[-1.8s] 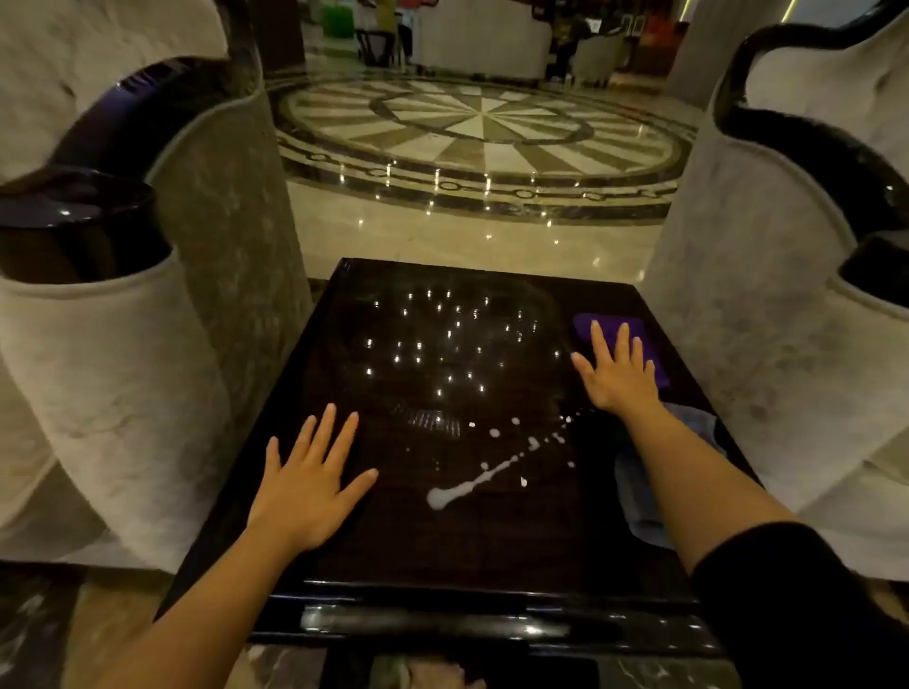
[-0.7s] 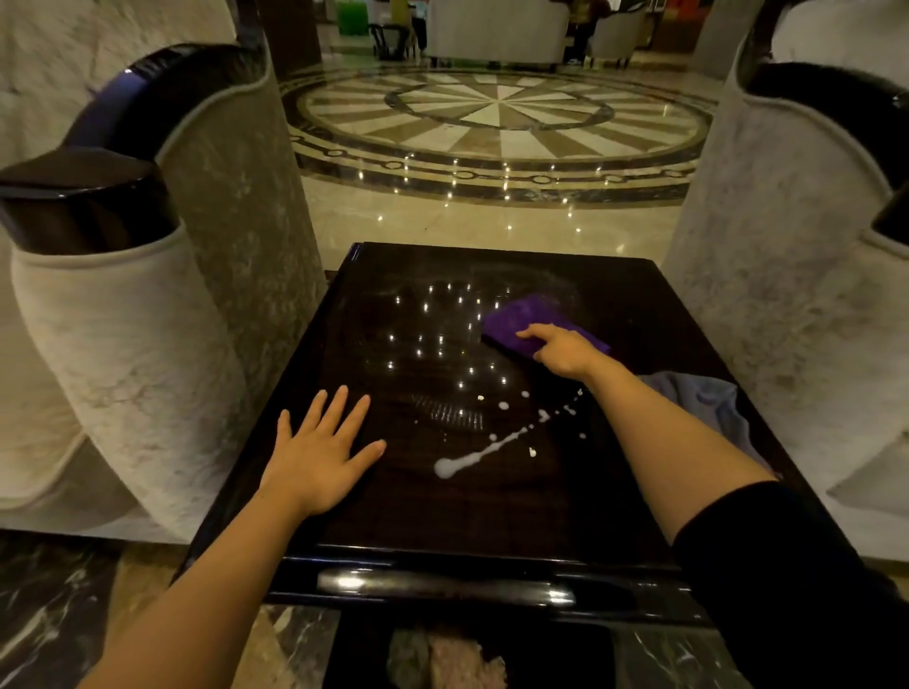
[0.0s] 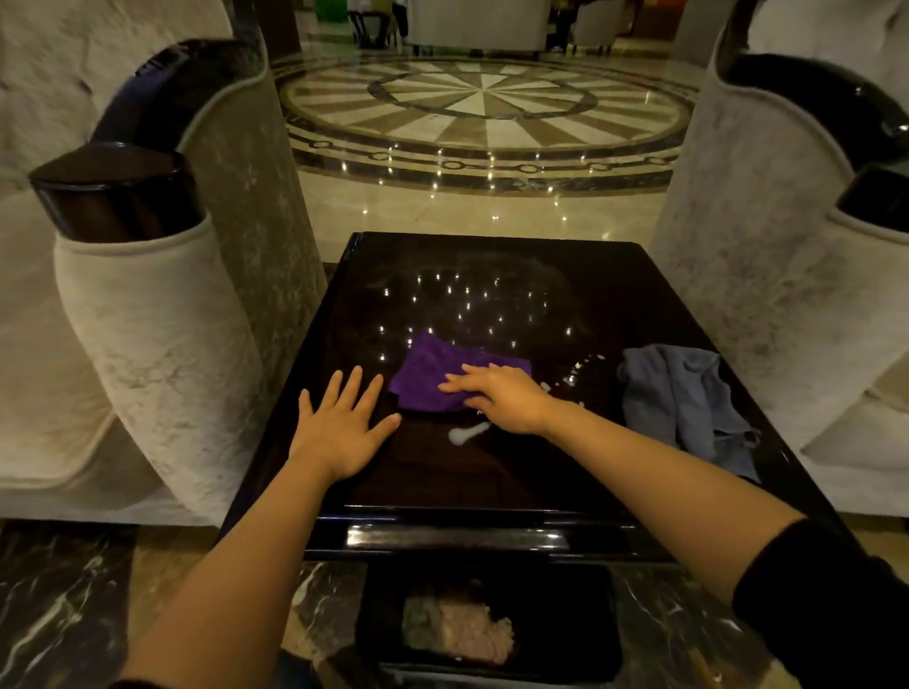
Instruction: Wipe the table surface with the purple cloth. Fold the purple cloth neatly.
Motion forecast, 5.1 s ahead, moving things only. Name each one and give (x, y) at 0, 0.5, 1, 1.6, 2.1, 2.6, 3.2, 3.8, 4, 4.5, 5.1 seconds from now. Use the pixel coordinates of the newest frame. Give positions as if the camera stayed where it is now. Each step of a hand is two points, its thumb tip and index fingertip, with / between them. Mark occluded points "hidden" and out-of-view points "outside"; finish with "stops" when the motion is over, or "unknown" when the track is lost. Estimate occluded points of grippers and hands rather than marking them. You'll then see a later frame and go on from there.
purple cloth: (454, 376) (456, 480) (474, 502) (558, 317) (572, 332) (546, 359) (488, 470) (452, 564) (468, 523) (471, 523) (493, 529)
left hand: (395, 413)/(376, 370) (395, 413)/(376, 369) (396, 412)/(377, 369) (393, 412)/(376, 368) (393, 412)/(376, 369) (394, 414)/(377, 371) (394, 414)/(375, 371) (368, 411)/(352, 368) (409, 396)/(402, 395) (479, 455)/(488, 458) (506, 454)/(534, 451)
right hand: (465, 401)/(438, 380) (471, 514)/(435, 487) (500, 454)/(464, 435) (580, 311)/(569, 292) (551, 323)/(553, 306) (526, 355)/(522, 336) (466, 474)/(456, 448) (450, 539)/(434, 507) (467, 509)/(446, 472) (481, 542)/(457, 497) (549, 499)/(551, 470)

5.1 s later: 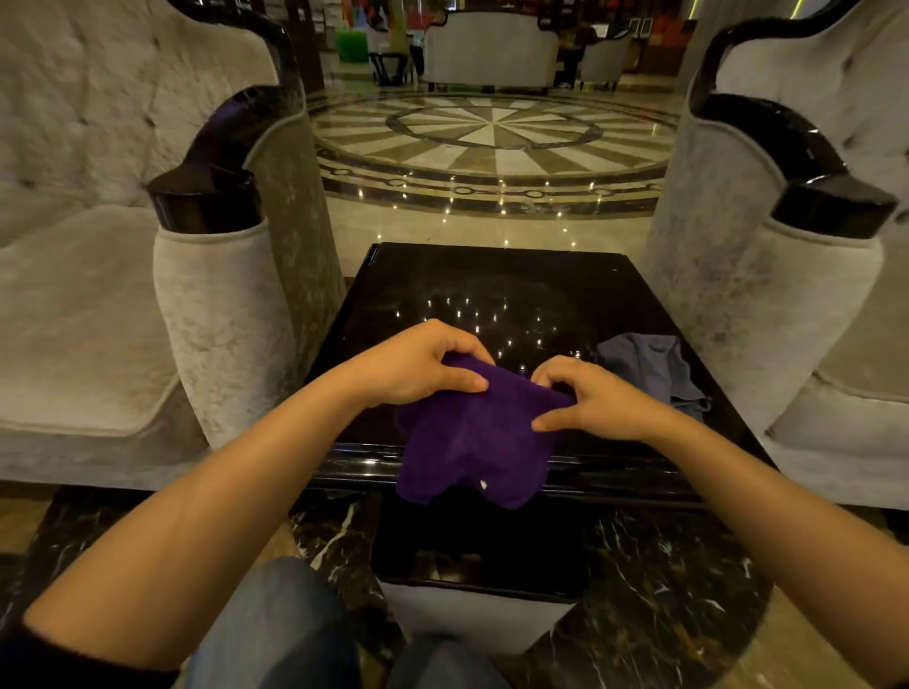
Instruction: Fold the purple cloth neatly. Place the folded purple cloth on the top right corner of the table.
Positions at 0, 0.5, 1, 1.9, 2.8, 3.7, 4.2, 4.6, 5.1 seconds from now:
purple cloth: (477, 435) (502, 448) (505, 467) (509, 278) (500, 384) (474, 375) (583, 262) (614, 293) (616, 301)
left hand: (487, 379)/(507, 376) (445, 402)/(459, 391) (447, 411)/(461, 404) (450, 260)/(462, 248) (461, 349)/(462, 341) (424, 376)/(421, 351) stops
right hand: (523, 425)/(523, 400) (537, 403)/(534, 398) (543, 421)/(536, 413) (563, 282)/(551, 268) (543, 363)/(542, 358) (481, 388)/(468, 366) (579, 272)/(589, 260) (597, 297)/(624, 293) (608, 304)/(626, 279)

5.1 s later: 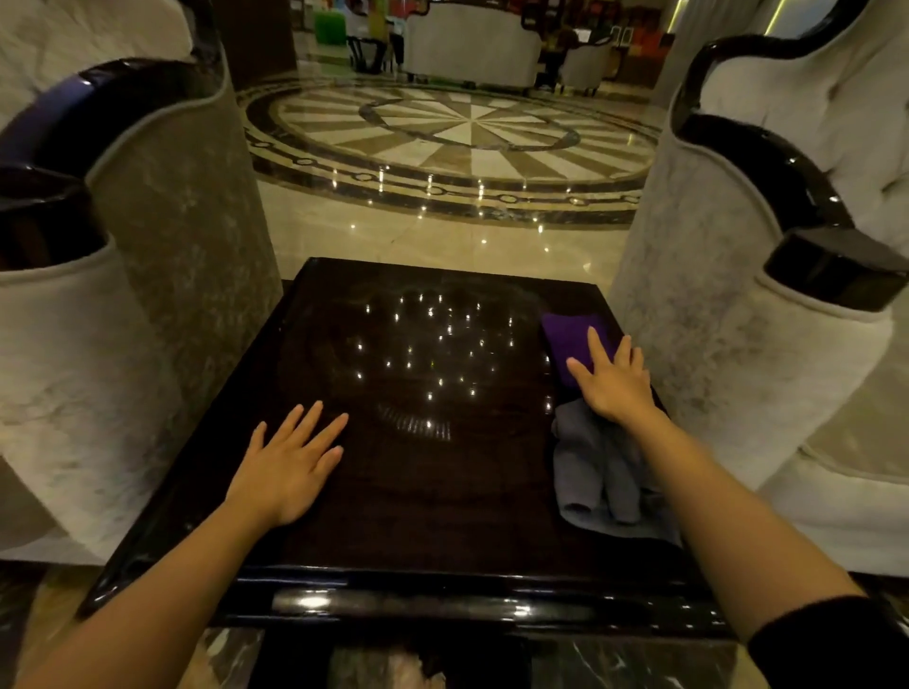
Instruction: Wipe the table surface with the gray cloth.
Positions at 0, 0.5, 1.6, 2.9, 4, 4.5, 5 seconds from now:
gray cloth: (611, 472) (612, 465) (394, 520) (517, 375) (389, 503) (386, 590) (626, 461)
right hand: (570, 359)/(593, 328) (542, 431)/(580, 395) (337, 542)/(307, 503) (478, 366)/(492, 337) (356, 536)/(334, 504) (373, 580)/(349, 554) (590, 432)/(605, 401)

